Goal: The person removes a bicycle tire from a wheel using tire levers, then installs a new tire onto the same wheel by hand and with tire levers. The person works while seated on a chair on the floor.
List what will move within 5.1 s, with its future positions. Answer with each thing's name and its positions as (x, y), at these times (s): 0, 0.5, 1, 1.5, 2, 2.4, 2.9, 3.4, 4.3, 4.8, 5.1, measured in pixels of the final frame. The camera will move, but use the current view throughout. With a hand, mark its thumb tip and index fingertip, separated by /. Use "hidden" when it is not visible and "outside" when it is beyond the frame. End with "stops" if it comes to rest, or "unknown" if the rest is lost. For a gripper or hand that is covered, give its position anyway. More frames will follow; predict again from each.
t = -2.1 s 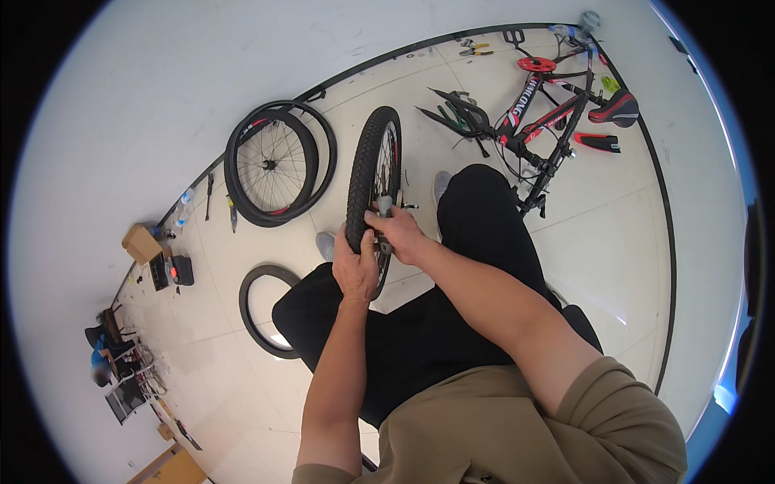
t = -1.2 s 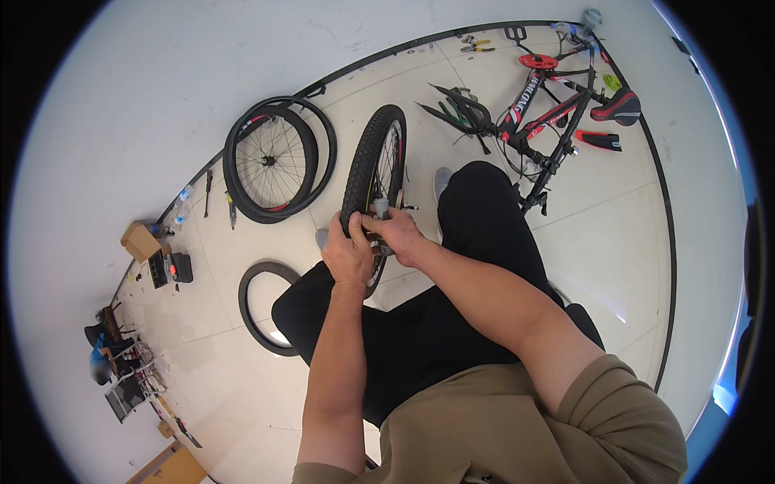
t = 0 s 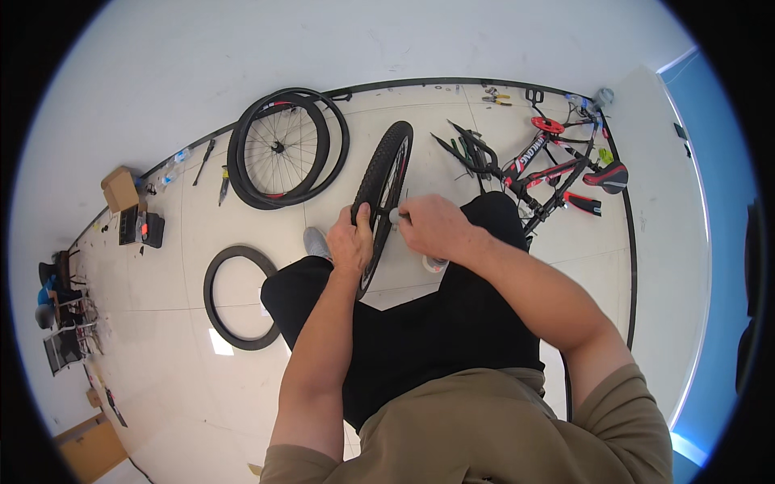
bicycle wheel with knobby tire and sprockets: (383, 203) (384, 174) (377, 203) (378, 202) (379, 201) (377, 202) (384, 219) (376, 203) (369, 199) (377, 200) (379, 198)
gray-handled tire lever tool: (395, 217) (396, 219) (398, 221) (386, 225) (395, 200) (403, 207) (400, 207) (396, 208) (370, 218) (375, 217) (371, 225)
left hand: (365, 205)/(357, 213) (368, 206)/(359, 208) (358, 200)/(351, 207) (352, 200)/(345, 203) (354, 199)/(343, 204) (356, 201)/(348, 208) (369, 199)/(360, 207) (355, 198)/(349, 207) (333, 202)/(328, 209) (346, 202)/(340, 207) (349, 201)/(342, 207)
right hand: (407, 222)/(410, 222) (386, 209)/(392, 205) (408, 227)/(406, 217) (392, 232)/(390, 222) (401, 209)/(402, 201) (415, 219)/(413, 214) (393, 199)/(395, 195) (408, 219)/(403, 209) (371, 227)/(367, 213) (373, 226)/(376, 222) (365, 233)/(367, 232)

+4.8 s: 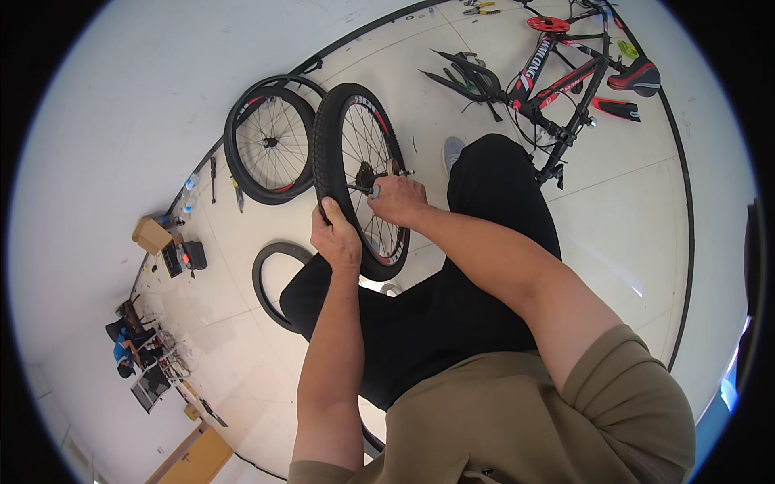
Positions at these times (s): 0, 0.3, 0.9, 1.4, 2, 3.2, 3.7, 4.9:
gray-handled tire lever tool: (373, 191) (371, 201) (374, 196) (367, 199) (370, 185) (362, 195) (369, 215) (352, 204)
left hand: (327, 197)/(329, 198) (330, 196)/(331, 198) (335, 192)/(335, 193) (330, 212)/(334, 211) (341, 207)/(336, 204) (327, 214)/(338, 218) (334, 203)/(347, 211) (303, 162)/(336, 176)
right hand: (372, 204)/(377, 195) (365, 213)/(371, 208) (367, 209)/(367, 198) (371, 209)/(373, 200) (365, 195)/(371, 186) (386, 196)/(389, 194) (391, 207)/(393, 205) (372, 214)/(363, 206)

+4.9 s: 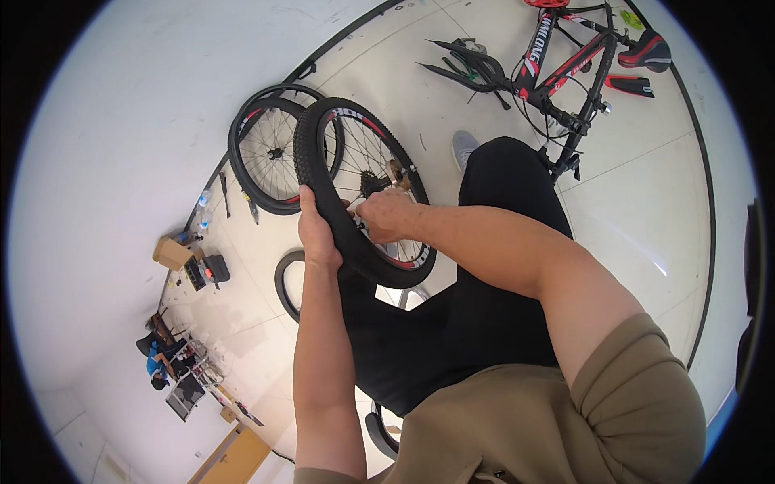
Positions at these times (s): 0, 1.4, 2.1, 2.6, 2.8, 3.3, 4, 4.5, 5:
bicycle wheel with knobby tire and sprockets: (367, 189) (356, 196) (361, 202) (367, 205) (369, 202) (368, 215) stops
gray-handled tire lever tool: (358, 219) (359, 211) (354, 224) (351, 223) (351, 218) (380, 191) (364, 208) (352, 220) (345, 222)
left hand: (302, 187)/(338, 195) (306, 203)/(336, 206) (309, 223)/(326, 218) (298, 197)/(305, 210) (297, 197)/(308, 207) (316, 182)/(322, 193) (319, 177)/(328, 190) (300, 203)/(313, 208) (294, 219)/(322, 218)
right hand: (379, 228)/(370, 219) (371, 215)/(366, 207) (364, 229)/(364, 213) (370, 221)/(367, 217) (371, 218)/(367, 213) (386, 196)/(377, 185) (382, 197)/(379, 186) (371, 223)/(369, 218) (365, 220)/(363, 217)

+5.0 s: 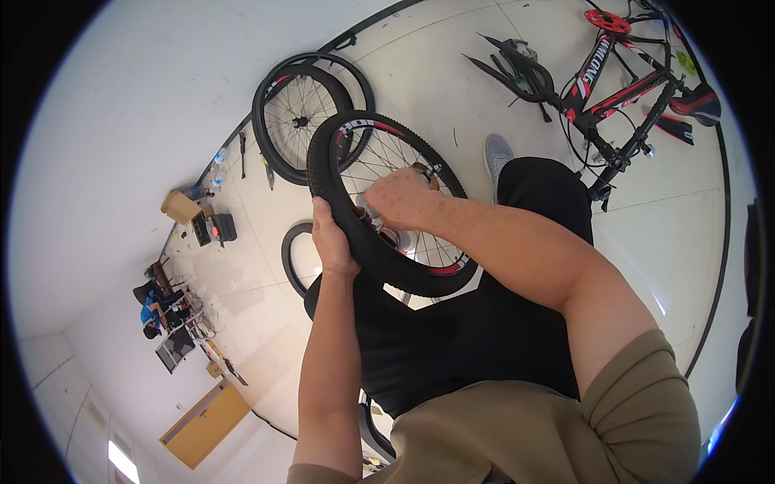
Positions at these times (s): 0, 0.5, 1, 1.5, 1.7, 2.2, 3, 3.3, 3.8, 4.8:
bicycle wheel with knobby tire and sprockets: (391, 202) (393, 203) (391, 191) (400, 198) (401, 192) (399, 192) (398, 187) (401, 188) (400, 187) (346, 156)
gray-handled tire lever tool: (368, 209) (373, 218) (367, 191) (371, 166) (374, 159) (375, 165) (377, 206) hidden hidden (395, 153)
left hand: (315, 199)/(345, 201) (316, 203)/(348, 207) (351, 235)/(370, 230) (359, 199)/(348, 199) (359, 207)/(340, 207) (342, 214)/(346, 216) (341, 212)/(355, 214) (341, 208)/(356, 210) (341, 199)/(356, 208) (375, 180)/(343, 175)
right hand: (390, 211)/(387, 207) (392, 227)/(386, 215) (385, 199)/(383, 192) (390, 175)/(389, 168) (390, 170)/(390, 163) (393, 174)/(392, 170) (403, 206)/(402, 203) (405, 208)/(403, 206) (406, 219)/(403, 216) (394, 163)/(388, 156)

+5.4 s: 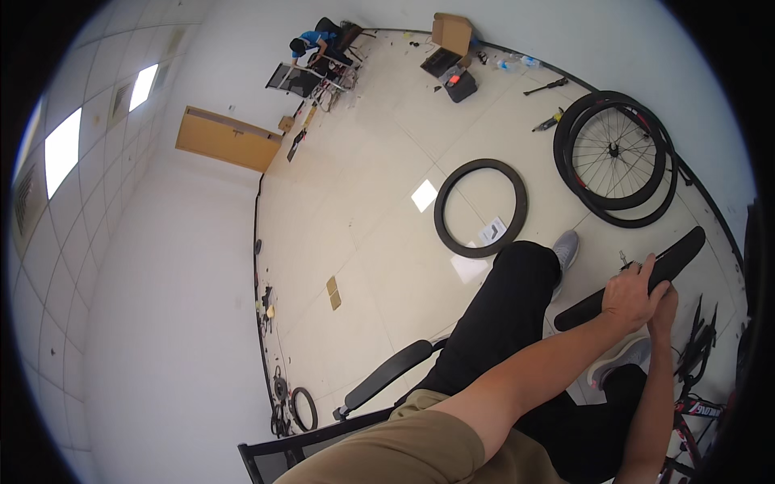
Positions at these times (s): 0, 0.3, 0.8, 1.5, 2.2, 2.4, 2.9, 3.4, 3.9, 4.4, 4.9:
bicycle wheel with knobby tire and sprockets: (648, 273) (647, 269) (647, 271) (637, 273) (638, 275) (641, 274) (638, 275) (644, 277) (657, 272) (645, 282) (639, 287)
gray-handled tire lever tool: (649, 285) (649, 287) (650, 290) (619, 275) hidden hidden hidden hidden hidden (631, 255) (633, 260)
left hand: (659, 285)/(645, 255) (657, 276)/(641, 252) (649, 278)/(635, 262) (633, 257)/(612, 256) (632, 249)/(616, 254) (635, 248)/(621, 257) (629, 251)/(616, 258) (644, 253)/(630, 249) (633, 264)/(619, 229) (636, 258)/(615, 239) (637, 252)/(613, 243)
right hand: (648, 283)/(651, 279) (644, 277)/(651, 274) (642, 287)/(646, 293) (625, 297)/(626, 292) (624, 297)/(621, 289) (622, 299)/(619, 293) (611, 305)/(609, 299) (613, 304)/(611, 298) (627, 287)/(624, 282) (630, 280)/(625, 263) (633, 283)/(629, 277)

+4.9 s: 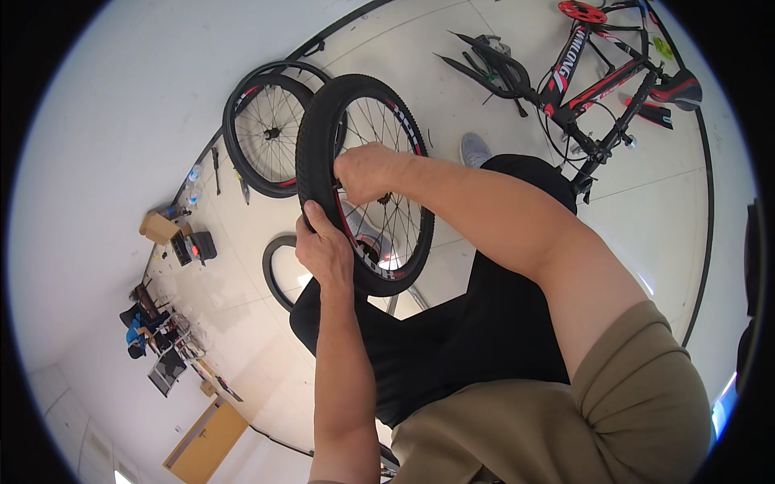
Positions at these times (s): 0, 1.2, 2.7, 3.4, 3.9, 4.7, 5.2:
bicycle wheel with knobby tire and sprockets: (366, 184) (367, 183) (364, 192) (352, 195) (350, 197) (358, 211) (360, 217)
gray-handled tire lever tool: (338, 184) hidden (337, 190) (336, 212) (335, 208) (331, 206) (328, 210)
left hand: (311, 200)/(314, 210) (306, 200)/(322, 207) (306, 203)/(329, 208) (300, 219)/(341, 228) (304, 223)/(338, 231) (326, 266)/(360, 258) (299, 216)/(335, 224)
right hand: (362, 188)/(359, 187) (370, 212)/(366, 209) (347, 206)/(345, 196) (357, 225)/(345, 213) (349, 213)/(339, 204) (345, 211)/(330, 201) (348, 226)/(338, 214)

